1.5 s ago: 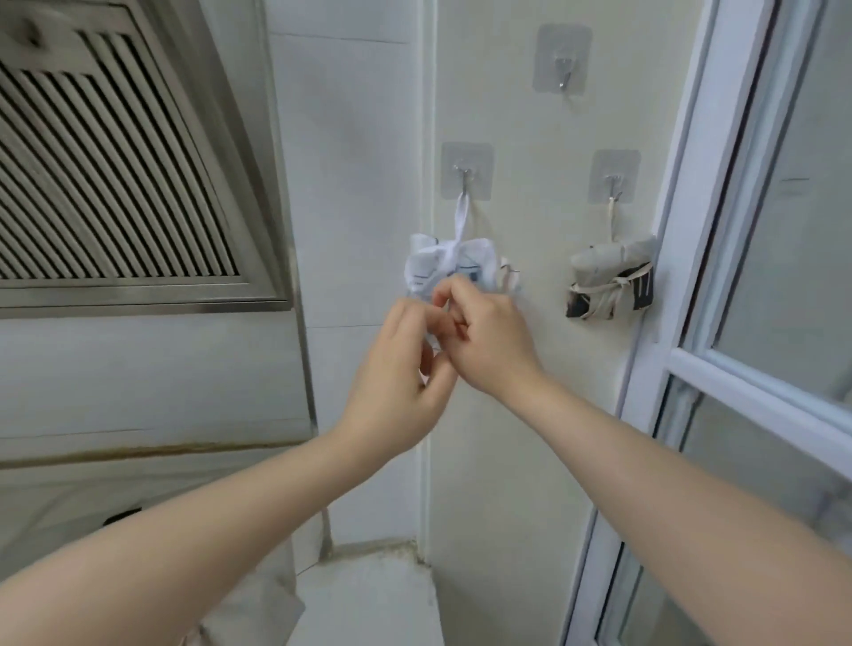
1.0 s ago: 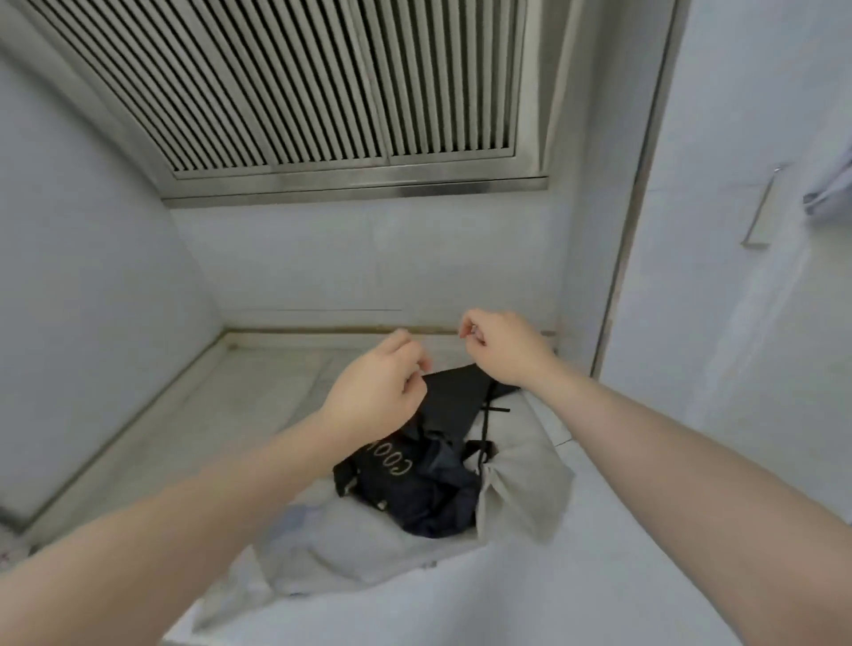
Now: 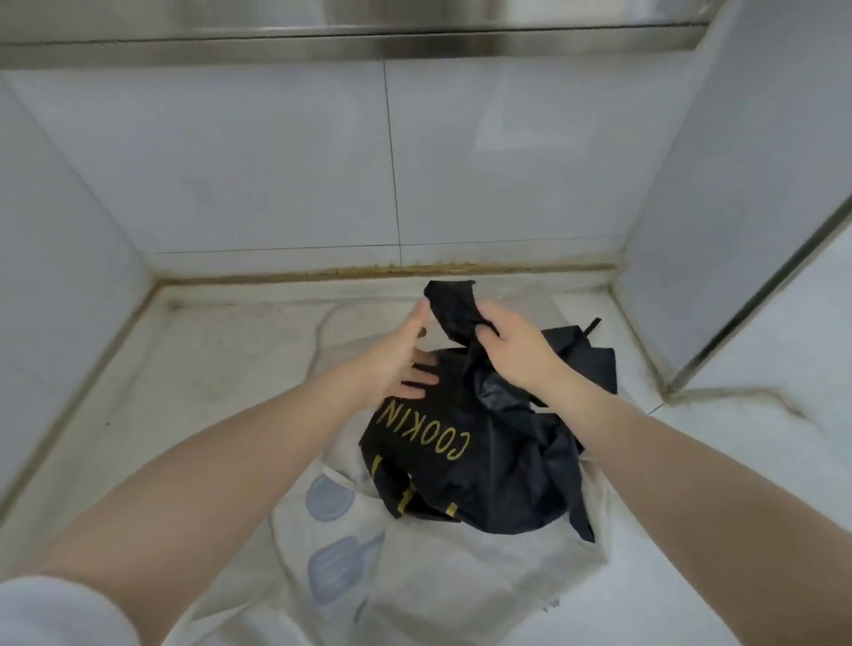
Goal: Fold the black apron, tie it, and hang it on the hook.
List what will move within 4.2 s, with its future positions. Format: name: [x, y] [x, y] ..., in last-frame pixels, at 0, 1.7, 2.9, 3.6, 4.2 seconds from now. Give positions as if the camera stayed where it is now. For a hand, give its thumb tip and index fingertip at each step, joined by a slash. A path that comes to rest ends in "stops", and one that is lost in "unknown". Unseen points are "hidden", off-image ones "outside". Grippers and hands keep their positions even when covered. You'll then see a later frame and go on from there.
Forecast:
black apron with gold print: [486, 433] [512, 396] [464, 418] [428, 427] [405, 431]
left hand: [429, 299]/[440, 338] [368, 192]/[352, 213] [374, 322]/[367, 325] [363, 362]/[369, 352] [277, 349]/[281, 344]
right hand: [477, 321]/[455, 298] [637, 29]/[623, 64] [454, 310]/[457, 303] [428, 266]/[406, 264] [358, 247]/[364, 242]

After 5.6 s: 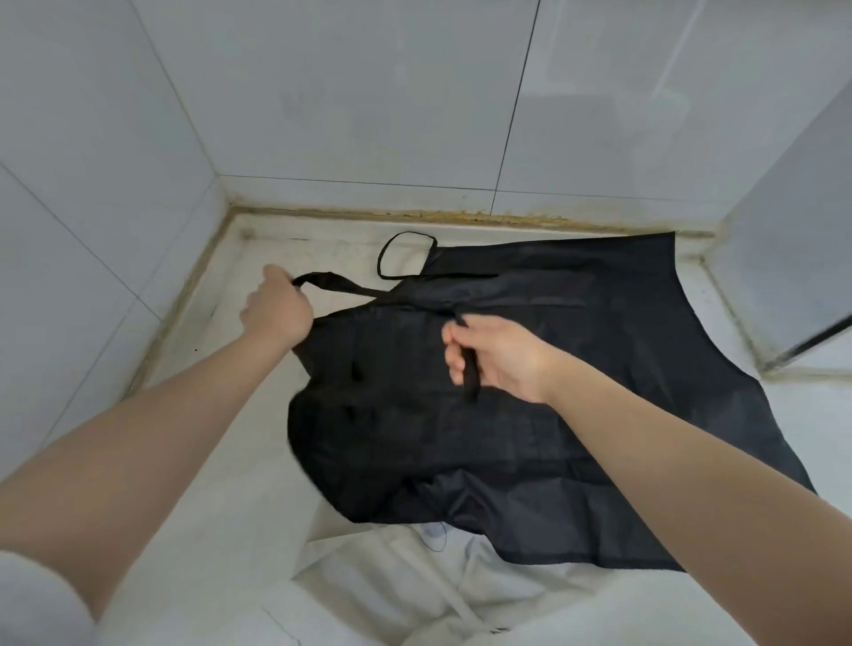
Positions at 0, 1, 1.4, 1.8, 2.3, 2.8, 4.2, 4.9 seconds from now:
black apron with gold print: [519, 420] [526, 396] [552, 401] [541, 385] [500, 351] [502, 362] [495, 372] [522, 375]
left hand: [294, 280]/[287, 283] [521, 476]/[502, 461] [509, 553]/[502, 481] [497, 428]/[498, 439] [446, 383]/[433, 406] [447, 389]/[448, 411] [484, 513]/[456, 434] [675, 455]/[632, 429]
right hand: [445, 333]/[445, 345] [540, 470]/[541, 436] [573, 555]/[539, 473] [583, 457]/[582, 468] [495, 396]/[477, 375] [495, 415]/[504, 432] [529, 367]/[518, 356] [746, 424]/[764, 432]

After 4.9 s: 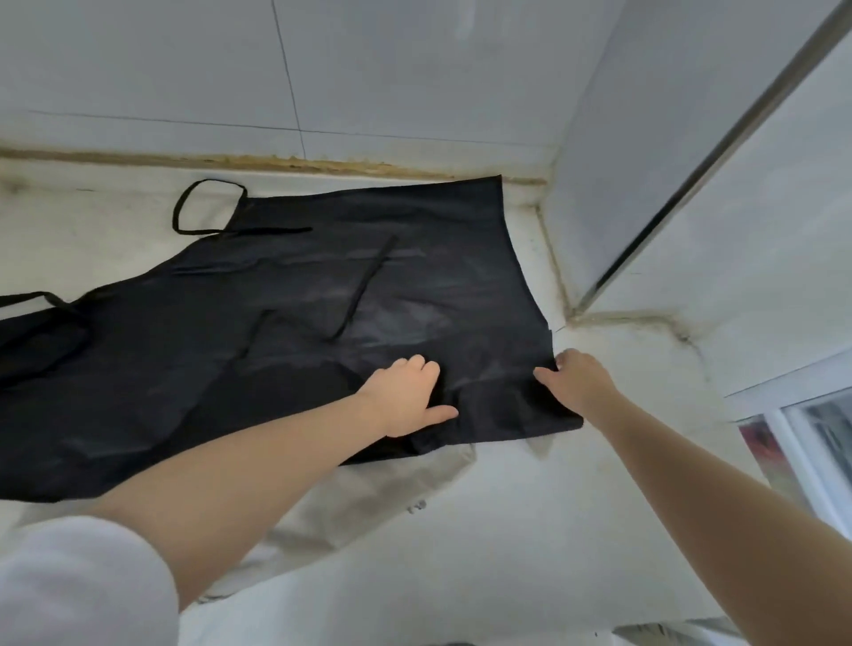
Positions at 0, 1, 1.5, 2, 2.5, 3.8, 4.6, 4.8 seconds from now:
black apron with gold print: [319, 333] [326, 333] [307, 360] [302, 346] [297, 356] [308, 382] [350, 375] [365, 377]
left hand: [455, 405]/[428, 382] [357, 379]/[351, 350] [307, 345]/[310, 354] [265, 252]/[277, 232] [236, 242]/[239, 230] [298, 337]/[292, 293] [432, 295]/[406, 255] [429, 295]/[401, 253]
right hand: [539, 369]/[559, 377] [430, 368]/[420, 347] [341, 291]/[332, 287] [308, 201]/[298, 197] [314, 225]/[312, 212] [407, 309]/[422, 278] [511, 231]/[503, 222] [529, 256]/[521, 249]

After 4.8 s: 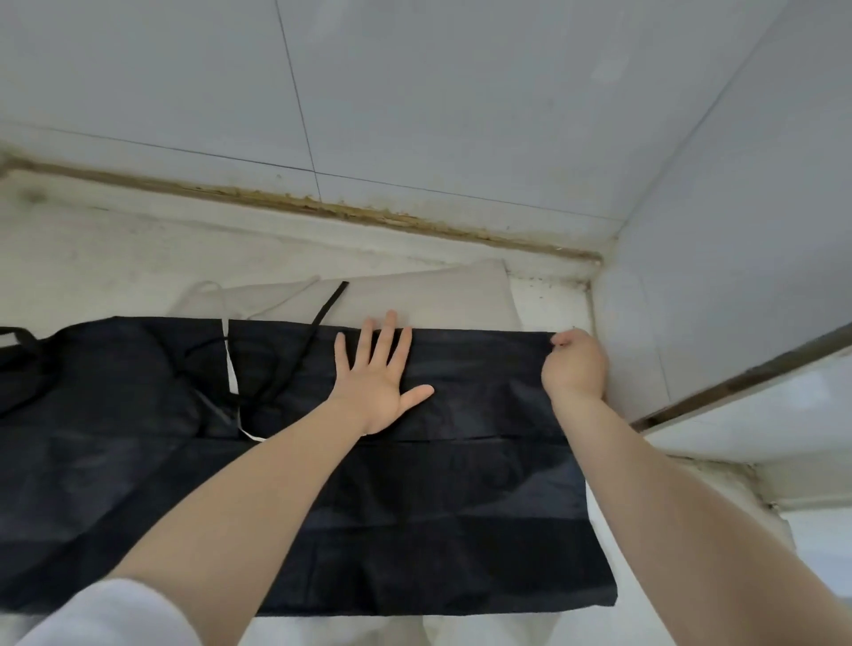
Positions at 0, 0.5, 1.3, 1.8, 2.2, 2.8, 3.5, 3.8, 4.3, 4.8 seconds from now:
black apron with gold print: [339, 466] [289, 465] [214, 471] [221, 471] [210, 472] [220, 467] [226, 465] [228, 466] [223, 471] [240, 469]
left hand: [430, 382]/[408, 324] [343, 352]/[363, 336] [217, 454]/[203, 323] [223, 449]/[252, 363] [225, 448]/[249, 362] [220, 447]/[237, 402] [227, 432]/[233, 415] [234, 436]/[221, 423] [236, 419]/[234, 401] [200, 485]/[194, 456]
right hand: [564, 350]/[557, 337] [420, 365]/[425, 347] [308, 323]/[291, 323] [242, 338]/[268, 334] [281, 199]/[283, 197] [241, 406]/[250, 390] [262, 422]/[279, 407] [313, 317]/[325, 313] [306, 326]/[293, 277] [318, 456]/[329, 437]

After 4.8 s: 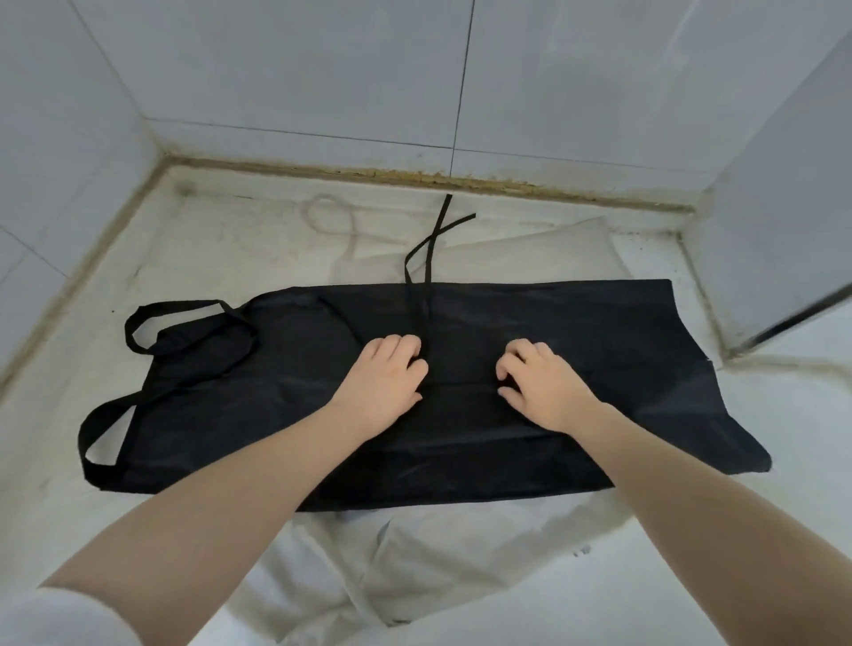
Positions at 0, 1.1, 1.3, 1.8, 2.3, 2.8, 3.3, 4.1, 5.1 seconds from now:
black apron with gold print: [433, 400] [436, 375] [431, 365] [435, 357] [442, 363] [476, 373] [465, 359] [446, 361] [440, 376]
left hand: [402, 415]/[399, 389] [362, 422]/[350, 427] [339, 406]/[320, 409] [471, 413]/[459, 400] [501, 416]/[488, 378] [595, 409]/[584, 421] [564, 389]/[555, 374] [437, 393]/[434, 305] [439, 394]/[416, 308]
right hand: [497, 385]/[497, 371] [485, 398]/[478, 400] [488, 398]/[486, 401] [479, 404]/[487, 400] [657, 439]/[629, 418] [705, 415]/[731, 426] [608, 390]/[593, 368] [495, 314]/[487, 284] [494, 370]/[465, 333]

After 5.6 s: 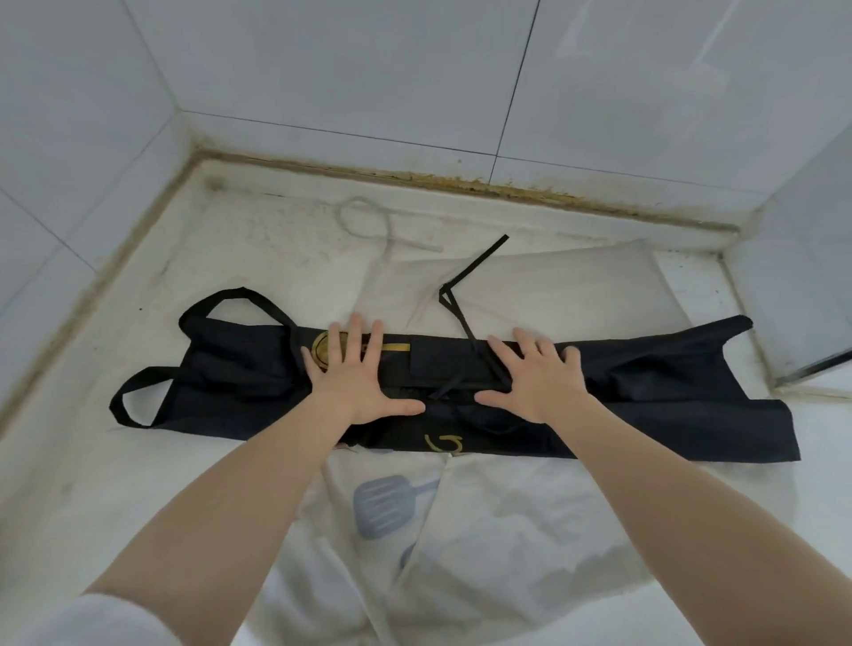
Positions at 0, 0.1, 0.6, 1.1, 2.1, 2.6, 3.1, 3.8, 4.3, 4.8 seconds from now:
black apron with gold print: [453, 396] [454, 396] [461, 392] [474, 395] [487, 398] [469, 396] [469, 395] [466, 378] [450, 368] [460, 364]
left hand: [425, 406]/[379, 318] [425, 405]/[375, 316] [589, 427]/[582, 345] [587, 427]/[581, 348] [490, 382]/[443, 320] [461, 389]/[442, 362] [437, 395]/[439, 387] [459, 360]/[423, 389] [386, 352]/[383, 353] [347, 321]/[324, 337]
right hand: [474, 388]/[489, 331] [502, 390]/[522, 333] [557, 382]/[560, 342] [714, 410]/[673, 367] [529, 391]/[557, 402] [485, 285]/[477, 283] [498, 382]/[498, 369] [480, 390]/[478, 388] [488, 362]/[489, 333] [392, 341]/[397, 335]

